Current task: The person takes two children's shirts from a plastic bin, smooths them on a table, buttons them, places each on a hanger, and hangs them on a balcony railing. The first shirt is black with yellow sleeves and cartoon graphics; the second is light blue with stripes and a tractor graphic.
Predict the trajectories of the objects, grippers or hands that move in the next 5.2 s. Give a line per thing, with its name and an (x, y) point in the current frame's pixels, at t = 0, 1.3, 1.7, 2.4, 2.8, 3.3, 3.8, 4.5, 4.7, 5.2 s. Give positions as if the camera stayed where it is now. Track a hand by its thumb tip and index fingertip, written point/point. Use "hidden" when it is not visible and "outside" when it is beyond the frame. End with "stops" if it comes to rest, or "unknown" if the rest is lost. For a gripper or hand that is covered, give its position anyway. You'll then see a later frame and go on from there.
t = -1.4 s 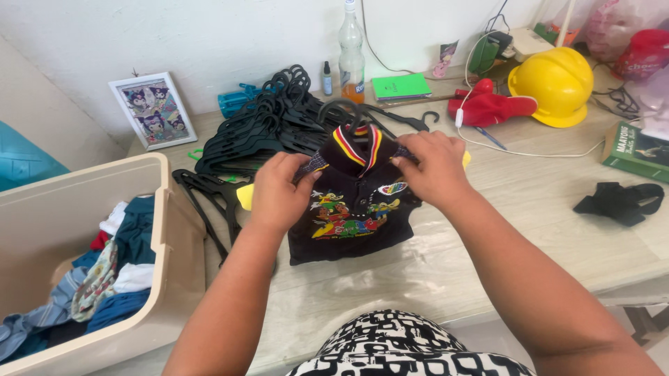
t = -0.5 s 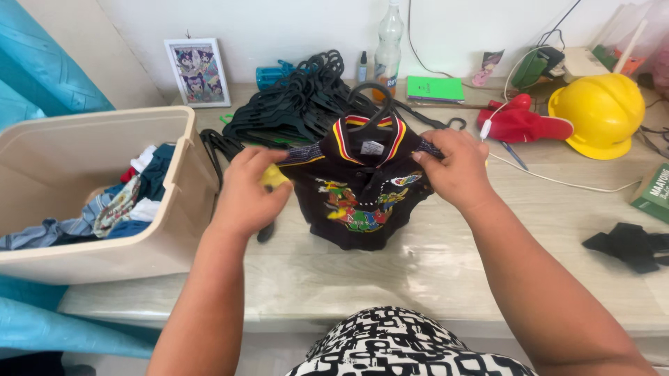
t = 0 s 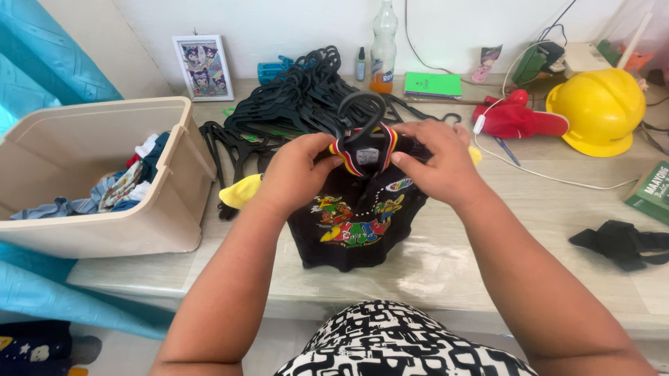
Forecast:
black child's shirt with yellow sleeves: (353, 204) (260, 309) (199, 366) outside outside outside outside outside outside outside
black plastic hanger: (364, 134) (209, 306) outside outside outside outside outside hidden hidden hidden
left hand: (339, 159)/(335, 143) (195, 302)/(180, 292) outside outside outside outside outside outside outside outside
right hand: (398, 160)/(401, 137) (316, 224)/(306, 211) (266, 250)/(260, 246) (147, 306)/(146, 295) outside outside outside outside outside outside

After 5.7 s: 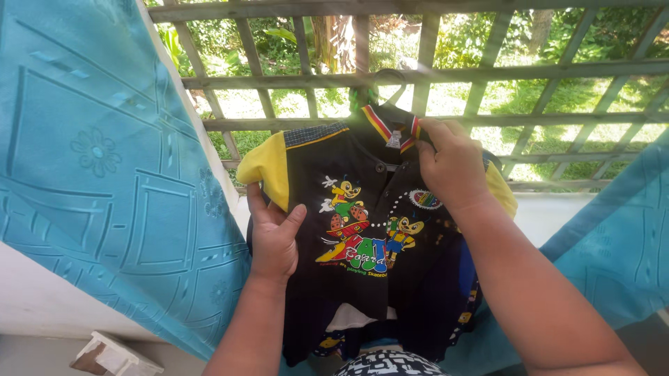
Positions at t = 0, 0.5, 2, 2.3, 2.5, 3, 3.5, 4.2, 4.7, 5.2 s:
black child's shirt with yellow sleeves: (366, 209) (368, 187) (359, 173) (360, 169) (364, 172) (366, 170) (384, 163) (350, 165) (344, 158) (344, 158)
black plastic hanger: (391, 111) (387, 84) (373, 66) (373, 66) (373, 66) (373, 66) (373, 66) (373, 66) (373, 66) hidden
left hand: (305, 210)/(259, 169) (307, 194)/(269, 162) (296, 201)/(299, 197) (301, 203)/(304, 200) (295, 216)/(301, 213) (306, 219)/(289, 204) (379, 192)/(388, 161) (363, 285)/(369, 252) (481, 317)/(483, 273) (643, 369)/outside
right hand: (420, 141)/(421, 121) (414, 110)/(412, 95) (415, 203)/(436, 186) (430, 194)/(435, 186) (451, 194)/(444, 197) (433, 218)/(457, 203) (389, 190)/(393, 159) (387, 281)/(378, 254) (488, 309)/(496, 278) outside

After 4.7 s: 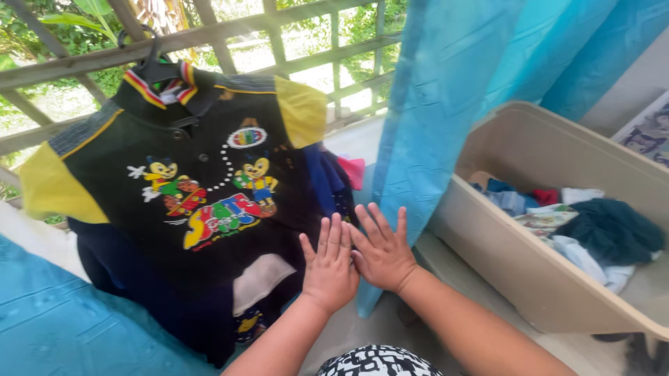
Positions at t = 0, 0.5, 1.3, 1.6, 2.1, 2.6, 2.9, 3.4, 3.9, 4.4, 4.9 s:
light blue striped tractor shirt: (507, 201) (507, 201) (507, 201) (507, 201) (507, 201) (507, 201) (499, 170) (534, 112) (573, 116) (560, 121) (549, 115)
left hand: (354, 263)/(341, 225) (460, 247)/(464, 200) (527, 192)/(540, 172) (534, 190)/(535, 187) (520, 202)/(533, 197) (494, 211)/(498, 200) (473, 218)/(472, 207) (531, 176)/(539, 176) (535, 204)/(573, 172) (529, 173)/(534, 173) (548, 171)/(549, 180)
right hand: (354, 254)/(348, 224) (471, 245)/(479, 210) (545, 201)/(565, 176) (542, 193)/(555, 176) (548, 216)/(558, 212) (542, 227)/(552, 225) (537, 226)/(547, 226) (535, 203)/(569, 181) (585, 189)/(584, 187) (581, 207)/(620, 195) (541, 210)/(554, 202)

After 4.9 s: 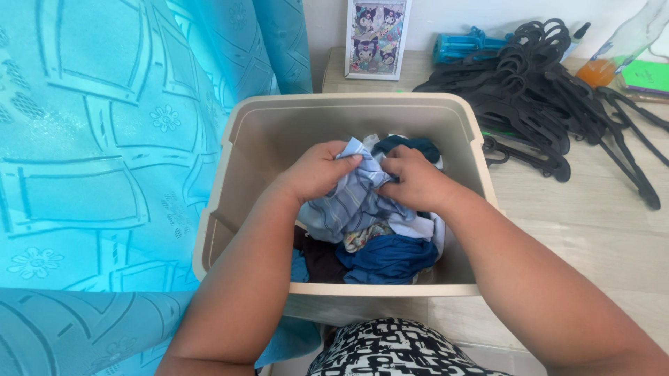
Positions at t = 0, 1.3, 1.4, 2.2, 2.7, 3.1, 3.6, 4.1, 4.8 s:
light blue striped tractor shirt: (355, 196) (454, 205) (476, 216) outside outside outside outside outside outside
left hand: (357, 159)/(362, 161) (415, 184)/(398, 162) (423, 193)/(408, 168) outside outside outside outside (626, 280)/(633, 266) outside/(659, 286)
right hand: (378, 194)/(378, 174) (488, 149)/(504, 145) (508, 156)/(525, 144) outside outside outside outside outside outside

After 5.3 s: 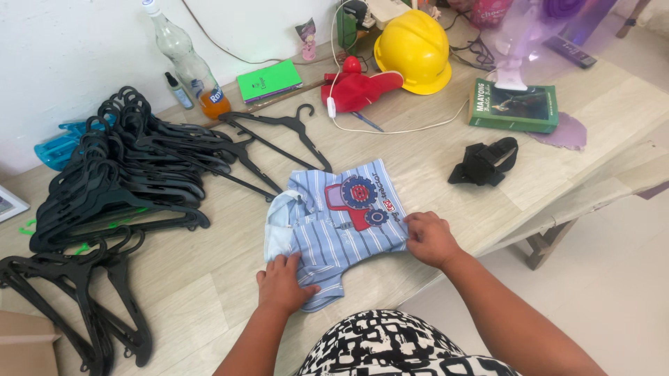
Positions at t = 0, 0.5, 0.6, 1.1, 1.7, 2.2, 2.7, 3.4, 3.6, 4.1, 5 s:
light blue striped tractor shirt: (337, 228) (337, 230) (338, 228) (345, 230) (344, 230) (349, 230) (348, 232) (348, 231) (352, 234) (362, 242) (364, 242)
left hand: (317, 291)/(296, 254) (322, 308)/(297, 279) (318, 288)/(299, 271) (321, 265)/(309, 253) (338, 252)/(329, 222) (288, 222)/(283, 211) (268, 227)/(267, 223) (330, 242)/(315, 221) (337, 266)/(321, 237) (351, 239)/(332, 228) (332, 231)/(307, 217)
right hand: (411, 240)/(415, 239) (389, 246)/(389, 237) (392, 247)/(393, 241) (391, 229)/(394, 224) (368, 222)/(371, 195) (369, 218)/(370, 192) (371, 218)/(370, 192) (373, 221)/(369, 195) (376, 223)/(371, 198) (387, 236)/(379, 208) (375, 201)/(374, 176)

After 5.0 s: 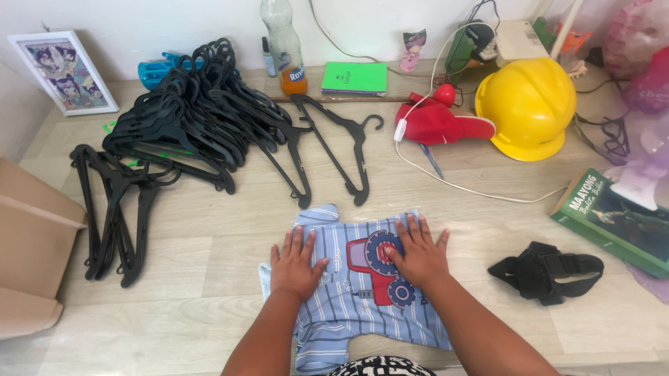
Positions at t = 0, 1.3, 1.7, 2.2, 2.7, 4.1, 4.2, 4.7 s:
light blue striped tractor shirt: (353, 284) (334, 278) (334, 278) (346, 265) (352, 260) (345, 260) stops
left hand: (327, 258)/(312, 231) (309, 296)/(312, 262) (307, 293)/(313, 258) (322, 264)/(327, 232) (336, 258)/(338, 230) (318, 264)/(315, 235) (311, 263)/(308, 237) (302, 263)/(304, 252)
right hand: (386, 248)/(400, 221) (380, 295)/(401, 271) (380, 300)/(403, 278) (390, 274)/(411, 252) (342, 260)/(354, 231) (360, 264)/(380, 237) (366, 265)/(385, 237) (373, 270)/(395, 246)

